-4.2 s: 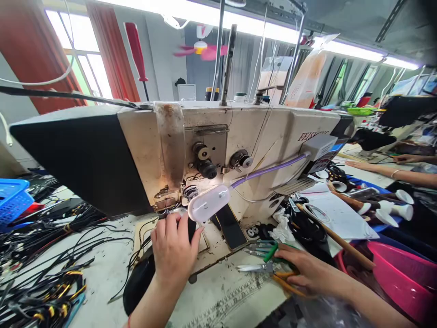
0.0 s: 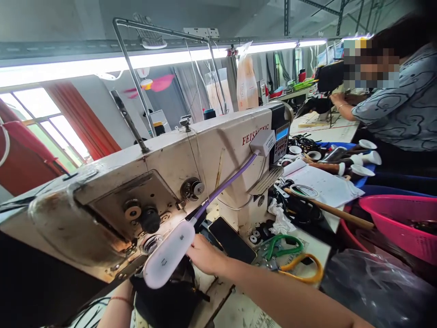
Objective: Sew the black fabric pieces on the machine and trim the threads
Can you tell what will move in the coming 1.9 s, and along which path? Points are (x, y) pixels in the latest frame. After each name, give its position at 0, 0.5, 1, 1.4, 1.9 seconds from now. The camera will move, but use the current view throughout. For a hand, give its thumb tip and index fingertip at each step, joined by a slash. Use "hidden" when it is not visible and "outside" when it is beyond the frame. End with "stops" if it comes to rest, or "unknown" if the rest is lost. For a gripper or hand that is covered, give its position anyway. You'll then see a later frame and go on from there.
black fabric piece: (167, 296) (161, 304) (150, 318) outside (158, 305)

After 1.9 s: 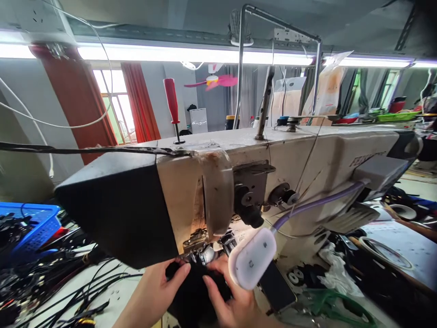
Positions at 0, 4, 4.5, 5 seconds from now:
black fabric piece: (193, 296) hidden (203, 300) (201, 298)

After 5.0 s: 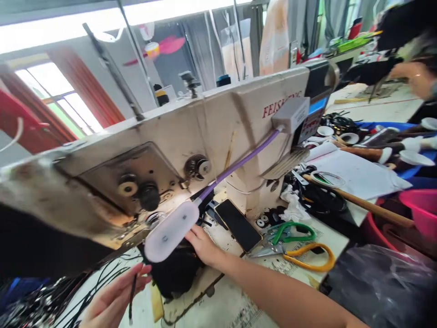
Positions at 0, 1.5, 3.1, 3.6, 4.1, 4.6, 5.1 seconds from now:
black fabric piece: (175, 270) (170, 268) (170, 264) (168, 267) (168, 266) (166, 265) (148, 275)
left hand: (131, 285)/(139, 272) (158, 245)/(163, 242) (157, 249)/(160, 241) (165, 248)/(167, 243) (161, 246)/(167, 240) unknown
right hand: (181, 228)/(173, 222) (187, 253)/(175, 242) (187, 251)/(189, 252) (190, 260)/(187, 262) (185, 249)/(187, 249) (177, 222)/(179, 219) (152, 283)/(146, 274)

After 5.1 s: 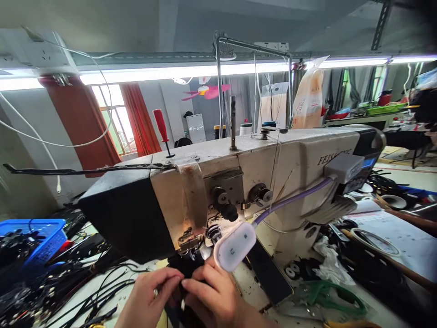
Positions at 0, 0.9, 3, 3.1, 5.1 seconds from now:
black fabric piece: (183, 287) (198, 287) (197, 288) (194, 289) (200, 275)
left hand: (181, 275)/(185, 282) (187, 261)/(186, 269) (191, 260)/(189, 253) (193, 262)/(191, 251) (189, 257)/(191, 258)
right hand: (190, 297)/(185, 284) (213, 274)/(202, 261) (212, 281)/(210, 274) (210, 288)/(210, 289) unknown

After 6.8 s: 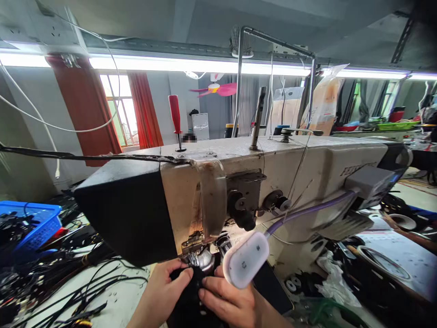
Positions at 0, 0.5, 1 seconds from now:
left hand: (192, 266)/(192, 284) (190, 261)/(189, 266) (187, 262)/(188, 268)
right hand: (211, 299)/(201, 294) (210, 287)/(204, 286) (205, 281)/(202, 285)

